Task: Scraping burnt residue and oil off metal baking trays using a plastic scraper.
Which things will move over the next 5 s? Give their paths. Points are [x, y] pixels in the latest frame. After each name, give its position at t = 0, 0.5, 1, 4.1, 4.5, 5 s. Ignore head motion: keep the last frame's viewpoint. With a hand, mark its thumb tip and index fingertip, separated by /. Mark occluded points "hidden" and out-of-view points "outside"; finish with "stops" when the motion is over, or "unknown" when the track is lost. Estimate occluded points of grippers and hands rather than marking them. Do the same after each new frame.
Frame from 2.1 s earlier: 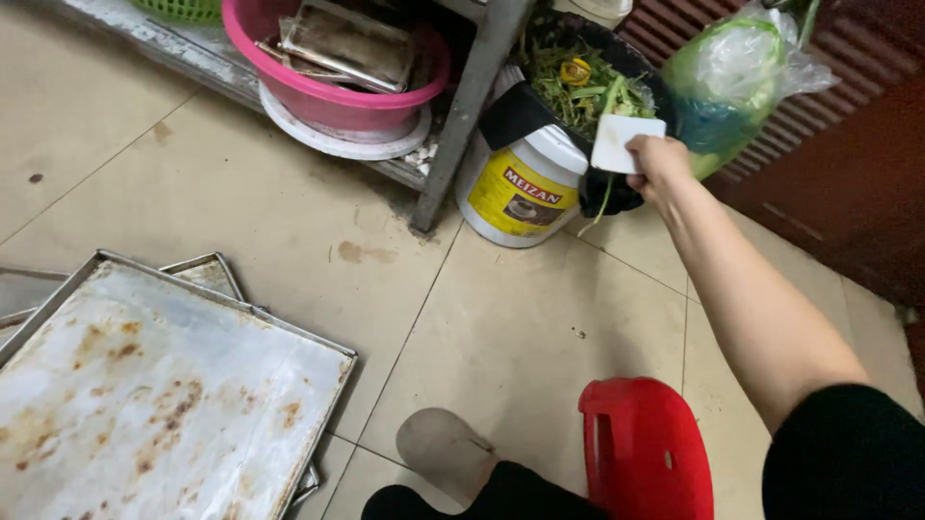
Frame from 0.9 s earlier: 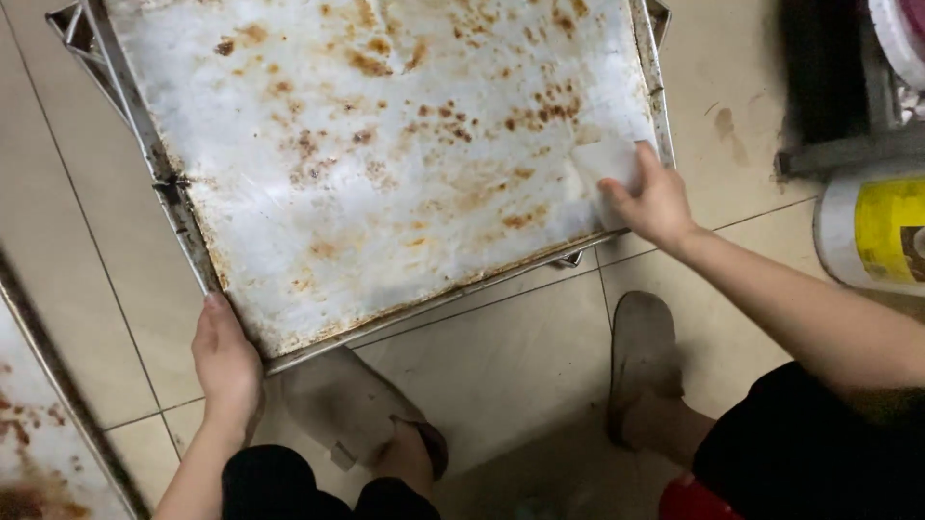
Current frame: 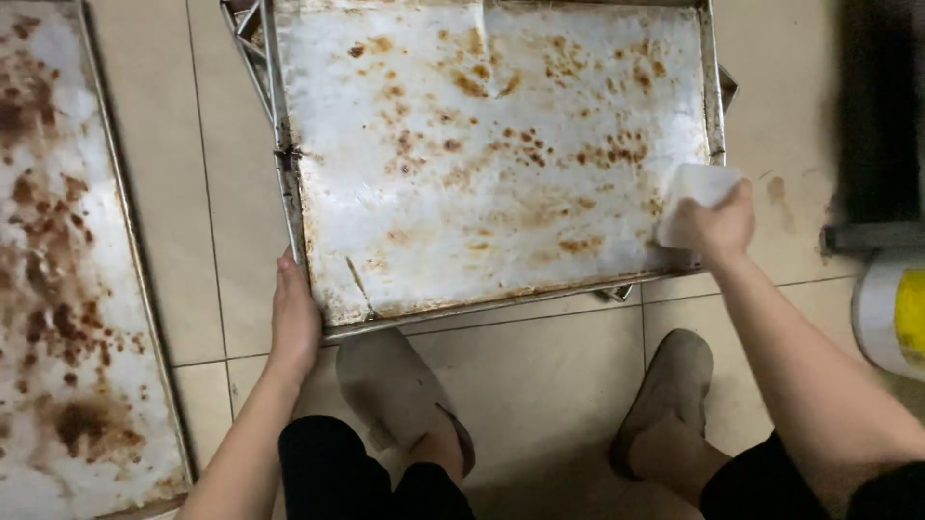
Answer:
white plastic scraper: [697, 204] [425, 221] [515, 167] [778, 270] [643, 204] [763, 145]
metal baking tray with light brown spots: [499, 156] [483, 163] [483, 183] [487, 184] [508, 156] [15, 252]
left hand: [282, 245]/[299, 236] [284, 274]/[297, 255] [322, 287]/[329, 267] [300, 248]/[317, 270] [284, 289]/[321, 313] [62, 480]/[123, 445]
right hand: [670, 196]/[708, 177] [432, 224]/[454, 193] [514, 170]/[540, 138] [784, 305]/[780, 262] [668, 257]/[665, 209] [767, 177]/[774, 144]

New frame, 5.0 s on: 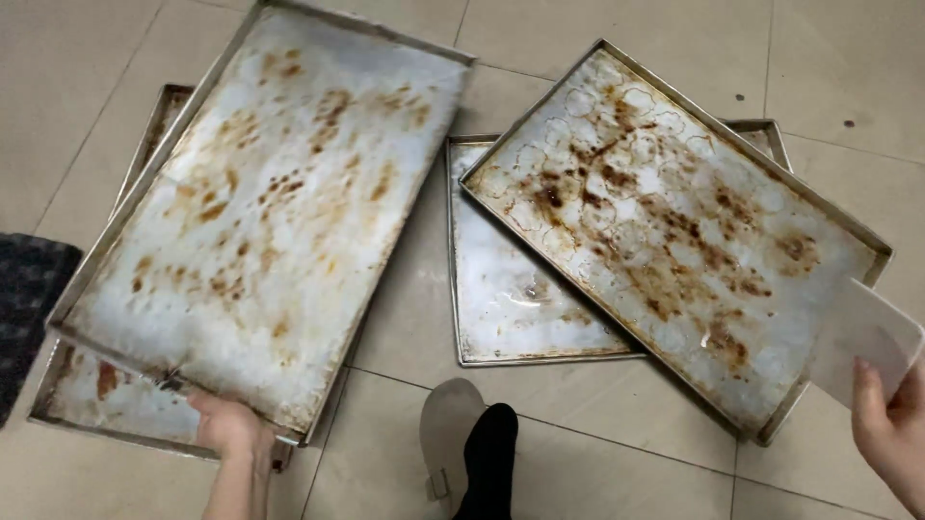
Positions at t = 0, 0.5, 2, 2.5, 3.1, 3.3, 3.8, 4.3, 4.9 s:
white plastic scraper: [864, 344] [869, 323] [820, 360] [824, 345] [840, 345] [847, 359] [821, 374] [782, 376] [576, 274]
metal baking tray with light brown spots: [267, 217] [252, 268] [328, 217] stops
oily metal baking tray with dark burns and ring marks: [672, 231] [672, 231] [734, 211] [854, 206] [738, 298] [793, 264] [884, 209] [858, 209] [786, 216]
left hand: [189, 395]/[231, 391] [154, 445]/[193, 448] [493, 149]/[463, 135] [486, 159]/[449, 182] [427, 310]/[415, 313] [446, 277]/[431, 263] [483, 225]/[481, 202] [483, 228]/[480, 203] [473, 230]/[469, 207]
right hand: [866, 371]/[875, 346] [880, 350]/[875, 341] [838, 367]/[838, 369] [850, 347]/[839, 360] [859, 351]/[847, 346] [861, 362]/[861, 362] [823, 392]/[839, 384] [773, 375]/[800, 369] [588, 293]/[596, 276]

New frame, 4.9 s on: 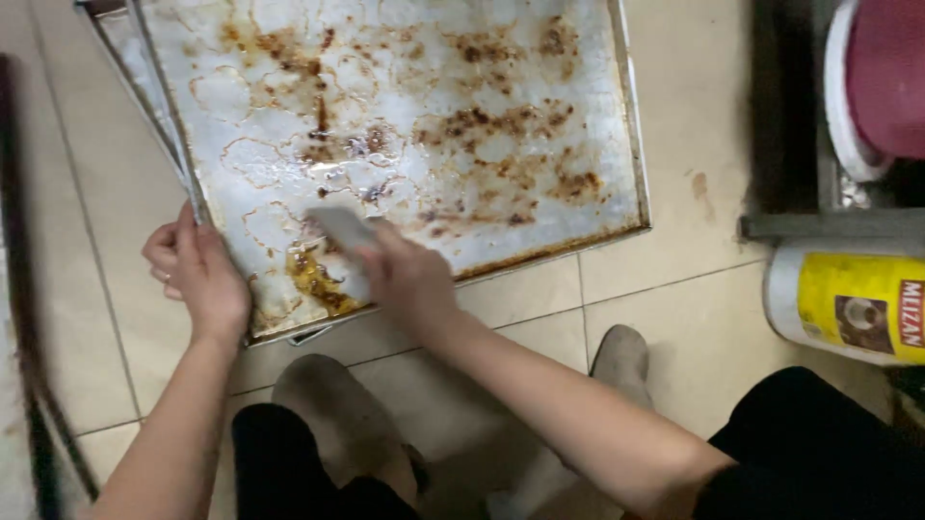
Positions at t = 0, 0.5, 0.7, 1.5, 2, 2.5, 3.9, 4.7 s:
white plastic scraper: [344, 231] [528, 183] [642, 178] [590, 179] [336, 200] [591, 131] [371, 160] [588, 60]
oily metal baking tray with dark burns and ring marks: [405, 137] [398, 147] [384, 164] [385, 159] [384, 153] [390, 158] [392, 142] [388, 160]
left hand: [207, 229]/[191, 200] [200, 236]/[186, 212] [196, 234]/[181, 208] [207, 237]/[190, 208] [199, 241]/[183, 213] [200, 241]/[186, 213] [191, 241]/[181, 210] [190, 249]/[178, 220]
right hand: [365, 247]/[371, 219] [528, 190]/[549, 171] [642, 193]/[656, 176] [583, 184]/[602, 160] [368, 220]/[366, 202] [591, 140]/[611, 116] [397, 175]/[390, 140] [589, 67]/[611, 43]

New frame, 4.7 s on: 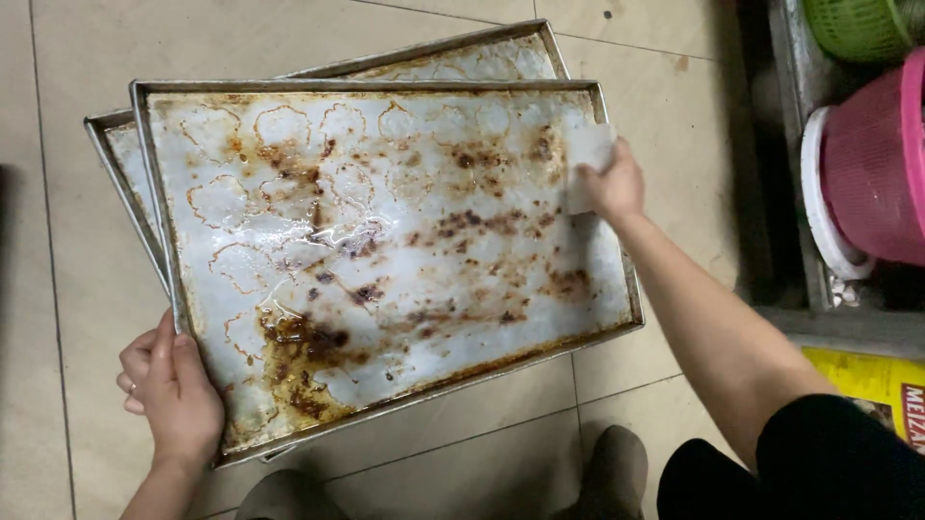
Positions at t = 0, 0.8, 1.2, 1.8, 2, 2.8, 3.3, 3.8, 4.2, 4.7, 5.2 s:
white plastic scraper: [587, 165] [453, 183] [626, 164] [490, 157] [418, 158] [234, 238] [314, 115] [313, 292] [272, 237] [254, 322] [237, 425]
oily metal baking tray with dark burns and ring marks: [393, 253] [407, 257] [412, 269] [400, 271] [407, 270] [399, 270] [385, 262] [383, 263] [388, 265] [410, 259] [398, 244]
left hand: [192, 341]/[184, 308] [201, 348]/[193, 315] [206, 358]/[199, 328] [212, 357]/[205, 328] [213, 358]/[205, 327] [215, 360]/[206, 330] [202, 353]/[203, 321] [208, 352]/[198, 322] [212, 351]/[204, 319] [228, 339]/[220, 311] [213, 340]/[206, 308]
right hand: [587, 171]/[608, 152] [446, 189]/[469, 166] [622, 165]/[644, 151] [487, 163]/[506, 132] [418, 165]/[433, 134] [261, 247]/[245, 220] [340, 130]/[331, 111] [342, 289]/[334, 273] [307, 243]/[285, 216] [250, 300]/[248, 314] [234, 407]/[223, 423]

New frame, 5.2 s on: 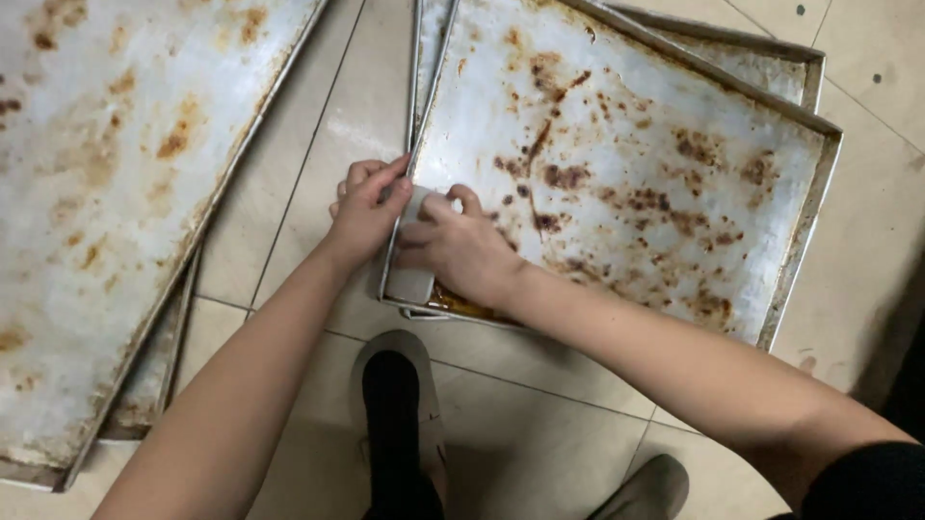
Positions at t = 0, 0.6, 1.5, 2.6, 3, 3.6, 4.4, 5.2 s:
white plastic scraper: [416, 260] [419, 253] [478, 227] [416, 266] [562, 73] [463, 277] [460, 226] [545, 177]
oily metal baking tray with dark burns and ring marks: [607, 181] [606, 182] [580, 188] [576, 220] [574, 231] [584, 233] [581, 221] [577, 222]
left hand: [409, 185]/[410, 156] [410, 187]/[411, 163] [395, 203]/[394, 179] [391, 224]/[391, 202] [396, 224]/[397, 202] [402, 225]/[402, 204] [396, 213]/[397, 191] [389, 206]/[389, 185]
right hand: [421, 244]/[405, 252] [429, 243]/[409, 245] [487, 212]/[467, 229] [430, 271]/[413, 251] [577, 86]/[565, 73] [497, 282]/[466, 265] [480, 233]/[463, 212] [560, 199]/[551, 173]

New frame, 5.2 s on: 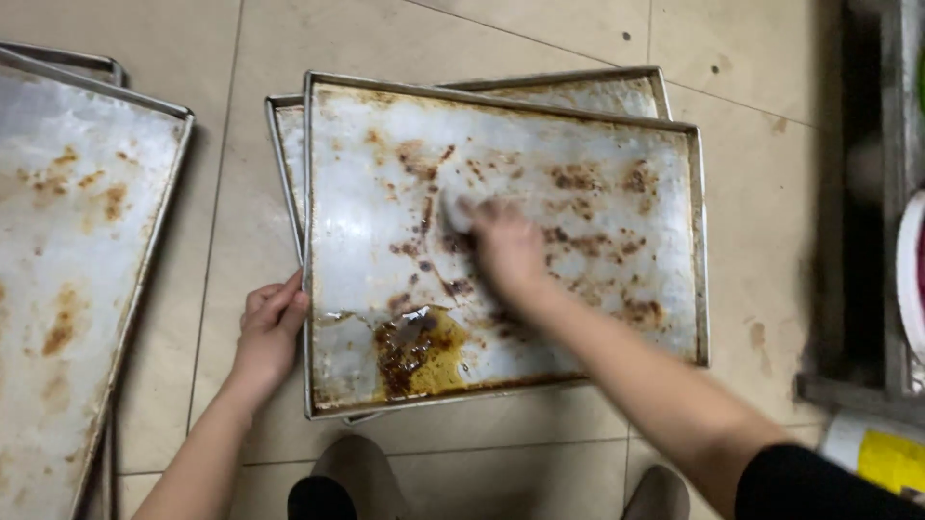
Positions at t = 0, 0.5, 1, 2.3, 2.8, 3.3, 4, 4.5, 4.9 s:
white plastic scraper: [458, 212] [476, 192] [472, 106] [743, 290] [606, 266] [490, 262] [575, 363] outside outside
oily metal baking tray with dark burns and ring marks: [506, 246] [509, 230] [516, 234] [530, 204] [528, 180] [535, 183] [436, 251] [527, 202] [593, 167]
left hand: [305, 296]/[303, 272] [310, 279]/[307, 255] [312, 287]/[312, 263] [337, 245]/[330, 218] [332, 232]/[327, 200] [340, 225]/[341, 196] [282, 254]/[261, 290] unknown
right hand: [481, 229]/[462, 207] [505, 204]/[504, 207] [499, 121]/[478, 103] [741, 304]/[759, 291] [613, 305]/[627, 259] [504, 298]/[498, 251] [588, 360]/[570, 350] outside outside

